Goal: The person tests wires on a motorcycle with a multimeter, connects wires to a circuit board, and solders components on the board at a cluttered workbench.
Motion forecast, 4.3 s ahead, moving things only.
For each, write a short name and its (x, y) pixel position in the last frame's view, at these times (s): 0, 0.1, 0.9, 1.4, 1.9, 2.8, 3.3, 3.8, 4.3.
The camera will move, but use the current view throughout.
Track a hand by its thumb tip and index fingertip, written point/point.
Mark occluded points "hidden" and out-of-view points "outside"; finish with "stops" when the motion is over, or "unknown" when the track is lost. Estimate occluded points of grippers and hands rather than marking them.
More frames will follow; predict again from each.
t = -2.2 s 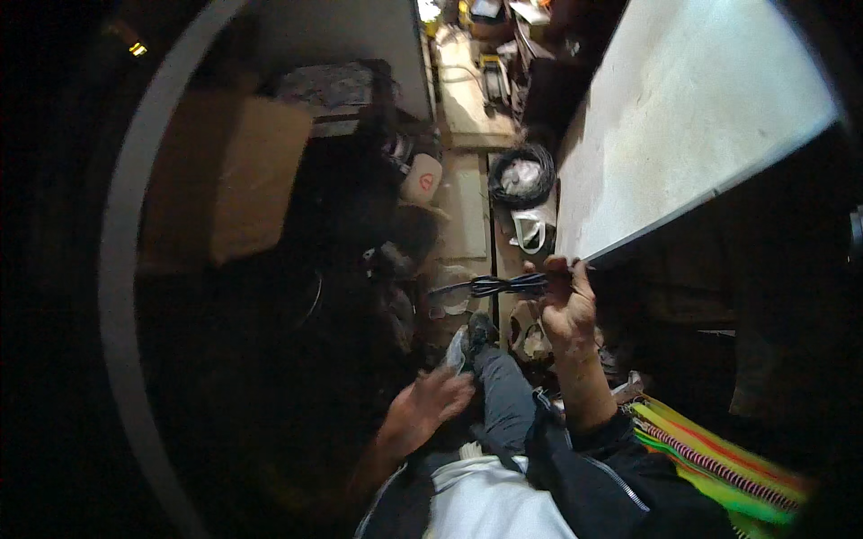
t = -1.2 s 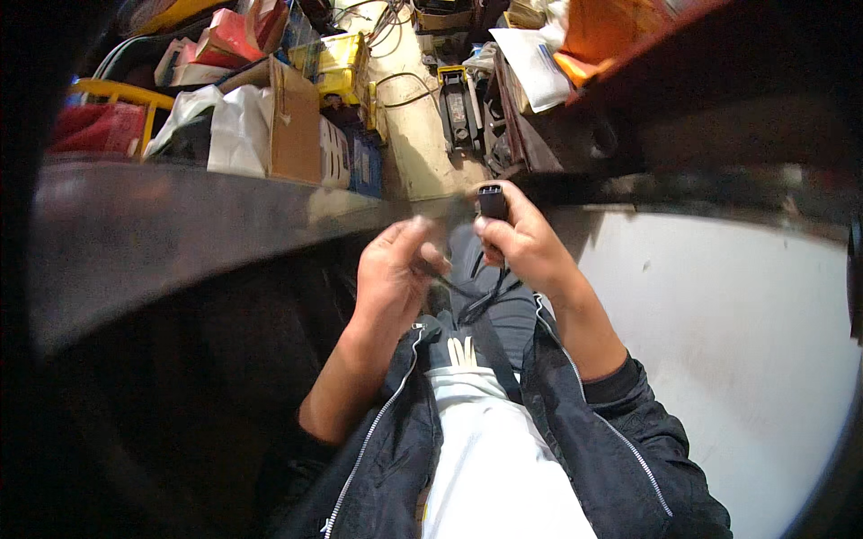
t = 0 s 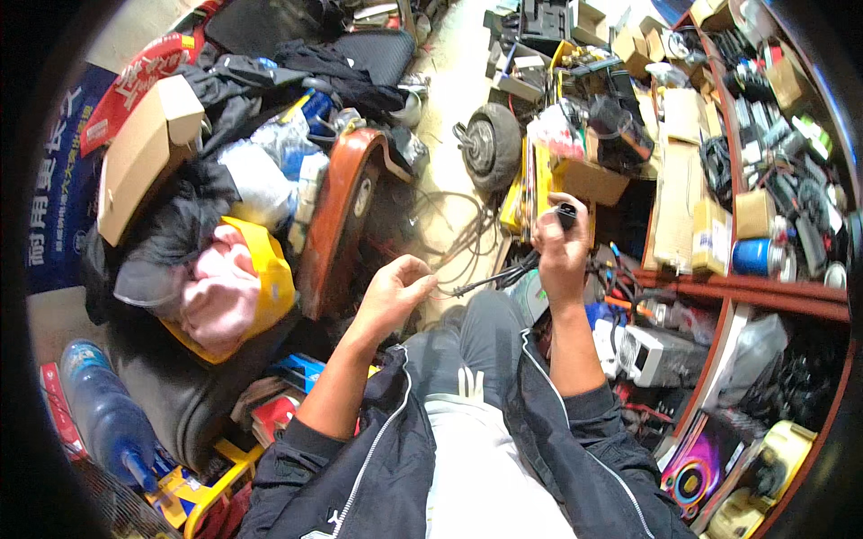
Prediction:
black bundled cable with plug: (516, 271) (495, 222) outside outside outside outside outside outside hidden
left hand: (435, 279)/(431, 277) (419, 240)/(414, 237) outside outside outside outside outside outside outside
right hand: (545, 215)/(550, 199) (508, 164)/(513, 140) outside outside outside outside outside outside outside

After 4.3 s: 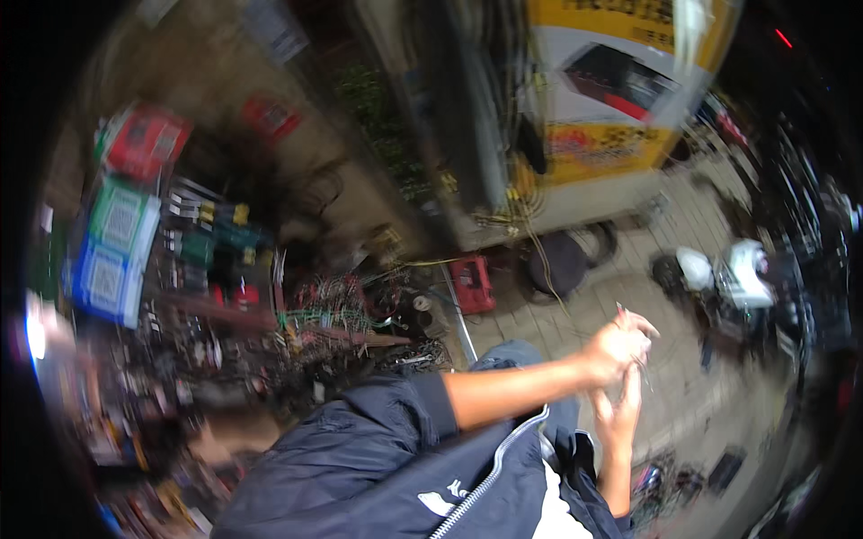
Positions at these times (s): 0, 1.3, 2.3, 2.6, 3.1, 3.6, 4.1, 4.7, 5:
black bundled cable with plug: hidden (553, 283) (614, 302) (675, 388) (740, 406) (767, 393) (770, 391) (773, 373) (776, 364)
green multimeter: hidden hidden hidden (670, 339) (750, 379) (774, 377) (792, 348) (777, 296) (770, 298)
left hand: (645, 338)/(652, 333) (187, 334)/(176, 332) unknown
right hand: (600, 383)/(627, 354) (543, 282)/(546, 270) (611, 315)/(613, 305) (667, 390)/(668, 392) (738, 398)/(730, 399) (766, 384)/(762, 385) (766, 391)/(765, 391) (771, 376)/(772, 377) (775, 367)/(775, 368)

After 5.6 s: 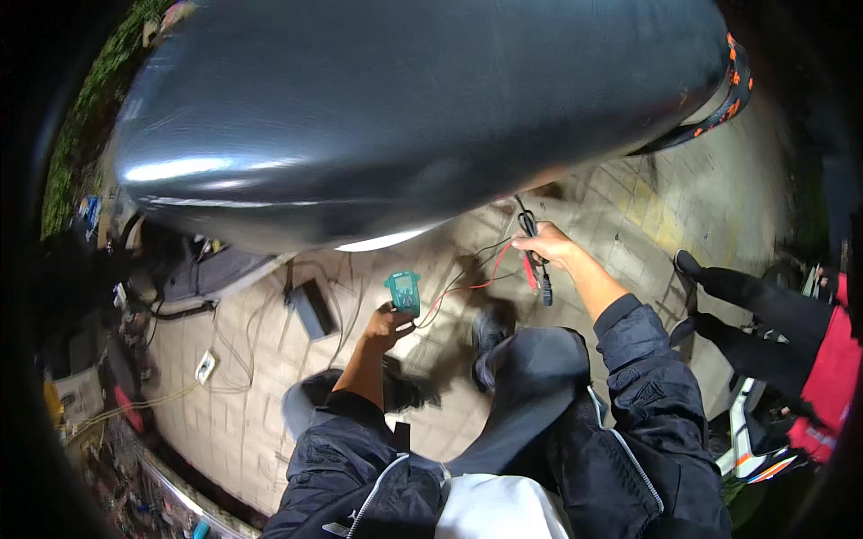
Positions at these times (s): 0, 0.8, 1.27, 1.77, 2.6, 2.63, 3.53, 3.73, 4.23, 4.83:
black bundled cable with plug: (534, 243) (489, 245) (519, 207) (501, 214) (501, 173) (500, 175) (477, 197) (475, 192) (477, 174) (477, 176)
green multimeter: (403, 294) (404, 267) stops
red test probe: (530, 272) (458, 256) (447, 219) (449, 197) (449, 256) (446, 259) (449, 263) (441, 265) stops
left hand: (405, 310)/(406, 304) (466, 254)/(476, 242) (489, 226)/(485, 208) (490, 210)/(488, 201) (466, 249)/(478, 231) (464, 251)/(476, 234) (481, 265)/(473, 256) (474, 264)/(467, 255) (464, 256)/(459, 247) (465, 256)/(460, 247)
right hand: (515, 243)/(516, 240) (487, 223)/(484, 227) (541, 174)/(523, 177) (487, 220)/(490, 194) (526, 101)/(510, 103) (522, 104)/(504, 106) (449, 133)/(432, 126) (456, 126)/(435, 120) (458, 117)/(446, 118) (460, 116)/(447, 114)

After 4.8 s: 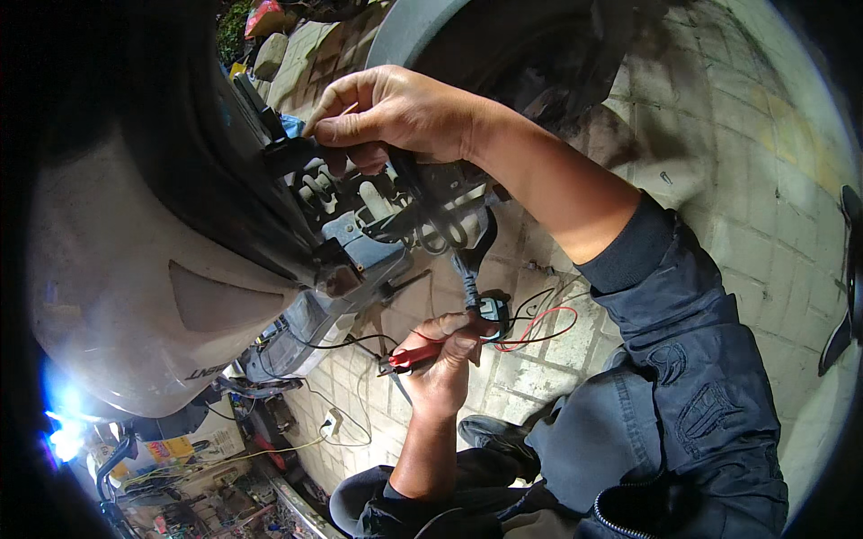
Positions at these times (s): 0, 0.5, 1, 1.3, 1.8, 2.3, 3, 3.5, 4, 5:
black bundled cable with plug: (425, 202) (430, 197) (420, 199) (412, 198) (431, 191) (441, 154) (442, 153) (429, 174) (438, 174) (429, 185)
red test probe: (415, 356) (415, 354) (409, 359) (413, 361) (431, 337) (474, 288) (475, 280) (459, 289) (569, 302) (540, 276)
black test probe: (415, 367) (415, 365) (408, 370) (411, 372) (427, 350) (473, 310) (496, 305) (489, 309) (459, 289) (459, 285)
left hand: (461, 340)/(469, 318) (460, 336)/(461, 312) (459, 336)/(461, 316) (462, 331)/(465, 311) (477, 313)/(481, 296) (508, 288)/(503, 264) (524, 296)/(512, 265) (513, 304)/(516, 266) (491, 277)/(498, 248) (493, 277)/(500, 257)
right hand: (313, 139)/(311, 144) (306, 142)/(309, 147) (304, 144)/(335, 163) (295, 144)/(326, 156) (300, 143)/(320, 148) (481, 338)/(477, 321) (454, 320)/(458, 300) (461, 297)/(473, 280) (542, 280)/(525, 260) (500, 278)/(493, 260)

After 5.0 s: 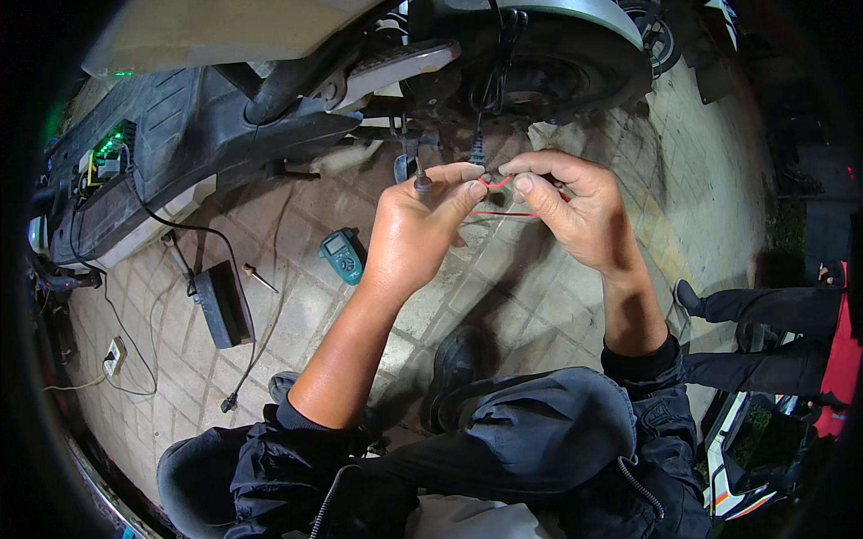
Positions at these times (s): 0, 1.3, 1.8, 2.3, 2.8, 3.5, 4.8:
black bundled cable with plug: (495, 84) (508, 93) (508, 98) (505, 97) (498, 94) stops
red test probe: (560, 197) (556, 201) (553, 203) (547, 201) (538, 203) (550, 205) (545, 193)
black test probe: (422, 185) (478, 202) (443, 219) (440, 217) (433, 224) (455, 219) (433, 230)
left hand: (481, 187)/(479, 177) (501, 201)/(496, 184) (499, 205)/(496, 192) (490, 204)/(488, 192) (484, 205)/(483, 195) (477, 216)/(476, 204) (482, 215)/(477, 206)
right hand: (521, 185)/(507, 171) (550, 163)/(530, 155) (561, 165)/(543, 158) (553, 165)/(538, 159) (543, 169)/(530, 160) (538, 169)/(522, 157) (547, 161)/(529, 147)

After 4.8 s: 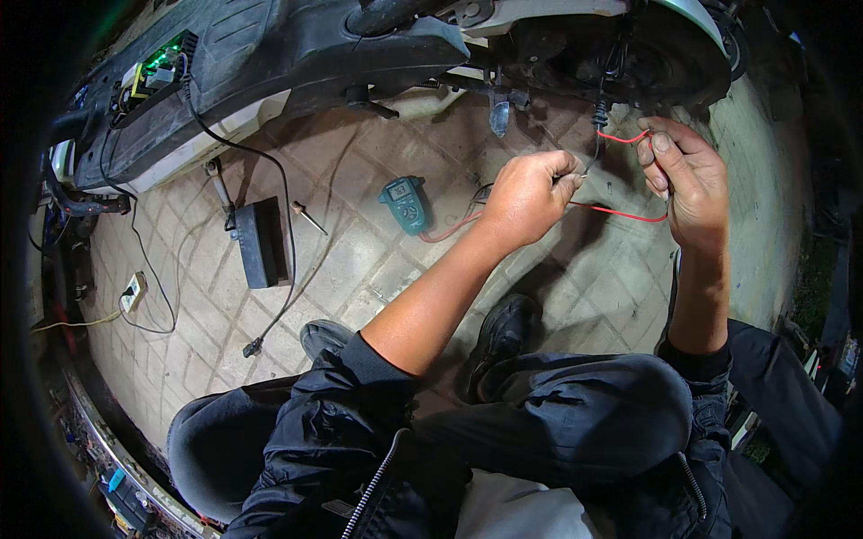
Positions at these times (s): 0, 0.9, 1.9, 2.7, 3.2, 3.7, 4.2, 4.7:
black bundled cable with plug: (614, 65) (602, 61) (606, 58) (692, 226) (498, 253) (364, 215) (270, 213) (193, 126)
red test probe: (662, 168) (621, 234) (618, 235) (618, 235) hidden hidden hidden hidden
black test probe: (526, 187) (545, 174) (516, 172) (467, 222) (385, 256) stops
black charger power cord: (164, 299) (164, 299) (164, 299) (164, 299) (164, 299) (164, 299) (164, 299) (187, 285)
left hand: (578, 182)/(572, 172) (568, 179)/(563, 169) (542, 171)/(539, 164) (474, 224)/(468, 226) (167, 203)/(166, 211) (144, 390)/(142, 397) (133, 348)/(128, 353) (143, 286)/(141, 288)
right hand: (659, 140)/(641, 123) (623, 212)/(617, 205) outside (695, 162)/(689, 157) (511, 267)/(505, 244) (363, 228)/(376, 208) (267, 232)/(276, 216) (174, 150)/(211, 120)

